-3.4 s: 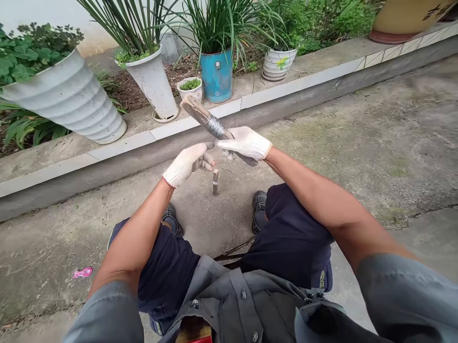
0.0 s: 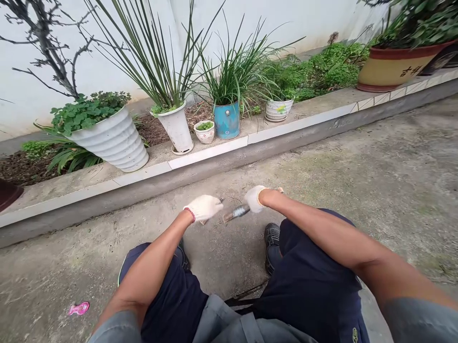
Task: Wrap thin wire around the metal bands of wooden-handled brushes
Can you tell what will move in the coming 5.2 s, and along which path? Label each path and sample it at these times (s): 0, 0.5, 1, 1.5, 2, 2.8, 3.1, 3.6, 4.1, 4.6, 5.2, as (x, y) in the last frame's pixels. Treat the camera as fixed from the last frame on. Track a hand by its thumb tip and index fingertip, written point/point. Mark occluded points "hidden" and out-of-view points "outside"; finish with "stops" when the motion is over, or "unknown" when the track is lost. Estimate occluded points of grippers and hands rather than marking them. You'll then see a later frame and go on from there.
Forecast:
thick wooden stick with wire coil: (245, 208) (231, 216) (228, 178) (233, 207) (220, 175) (224, 183) (238, 194) (230, 204) (228, 179) (229, 185) (230, 195)
thin wooden stick with leftover wire: (206, 218) (205, 216) (217, 223) (188, 222) (185, 218) (185, 217) (180, 206) (177, 210) (179, 223) (197, 220) (219, 223)
left hand: (222, 206)/(216, 215) (218, 198)/(214, 206) (225, 214)/(220, 224) (211, 200)/(206, 205) (213, 203)/(207, 211) (214, 197)/(210, 202) (221, 197)/(215, 205) (214, 193)/(210, 199) (220, 199)/(215, 204) (224, 205)/(217, 210) (221, 194)/(218, 198)
right hand: (256, 215)/(255, 210) (243, 225)/(248, 218) (234, 179)/(239, 180) (242, 211)/(245, 207) (222, 184)/(225, 182) (227, 193)/(229, 190) (247, 197)/(247, 196) (242, 211)/(242, 206) (233, 186)/(235, 183) unknown

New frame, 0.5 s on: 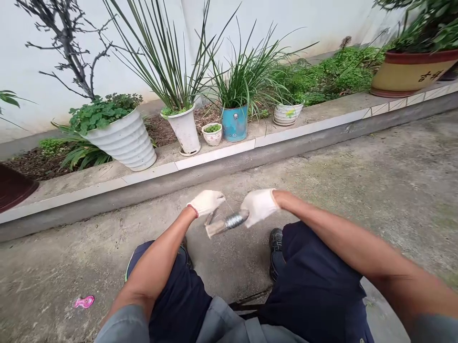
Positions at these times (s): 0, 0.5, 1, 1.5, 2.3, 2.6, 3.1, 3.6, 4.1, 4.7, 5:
thick wooden stick with wire coil: (237, 218) (235, 181) (239, 209) (227, 177) (230, 185) (244, 197) (236, 206) (234, 181) (235, 187) (236, 197) (245, 189)
thin wooden stick with leftover wire: (210, 217) (223, 225) (193, 222) (191, 218) (191, 217) (186, 206) (183, 210) (184, 223) (203, 220) (224, 225) (228, 236)
left hand: (224, 200)/(219, 207) (230, 216)/(225, 226) (216, 201)/(211, 206) (219, 205)/(213, 212) (220, 198)/(215, 204) (226, 199)/(220, 206) (220, 195)/(215, 201) (225, 200)/(220, 206) (229, 207)/(222, 211) (226, 196)/(224, 200) (229, 199)/(223, 206)
right hand: (249, 228)/(254, 221) (241, 181)/(245, 183) (248, 214)/(251, 210) (228, 186)/(231, 184) (233, 195)/(235, 193) (253, 200)/(252, 199) (247, 213)/(248, 209) (240, 188)/(241, 186) unknown

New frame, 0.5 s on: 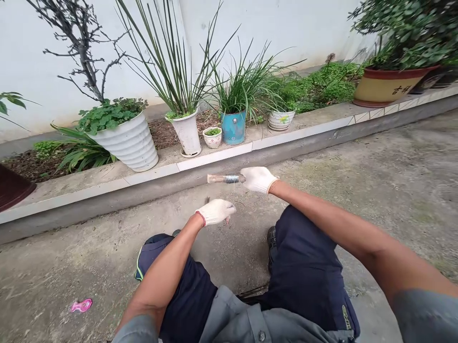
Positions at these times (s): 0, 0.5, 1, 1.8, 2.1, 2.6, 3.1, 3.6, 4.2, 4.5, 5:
thick wooden stick with wire coil: (236, 178) (241, 204) (228, 176) (232, 183) (244, 194) (237, 202) (235, 179) (236, 185) (238, 193) (245, 187) (239, 184)
thin wooden stick with leftover wire: (226, 218) (198, 218) (195, 214) (195, 213) (190, 203) (187, 207) (188, 219) (206, 216) (226, 220) (230, 230) (233, 245)
left hand: (233, 209)/(228, 219) (220, 198)/(214, 202) (221, 201)/(215, 208) (222, 195)/(217, 201) (228, 196)/(222, 203) (222, 192)/(217, 198) (227, 198)/(222, 203) (231, 203)/(225, 208) (228, 193)/(226, 197) (231, 196)/(225, 203) (223, 186)/(222, 192)
right hand: (242, 178)/(246, 180) (249, 208)/(251, 205) (230, 184)/(232, 183) (235, 192)/(236, 190) (253, 197)/(252, 196) (248, 208)/(248, 205) (240, 186)/(242, 184) unknown

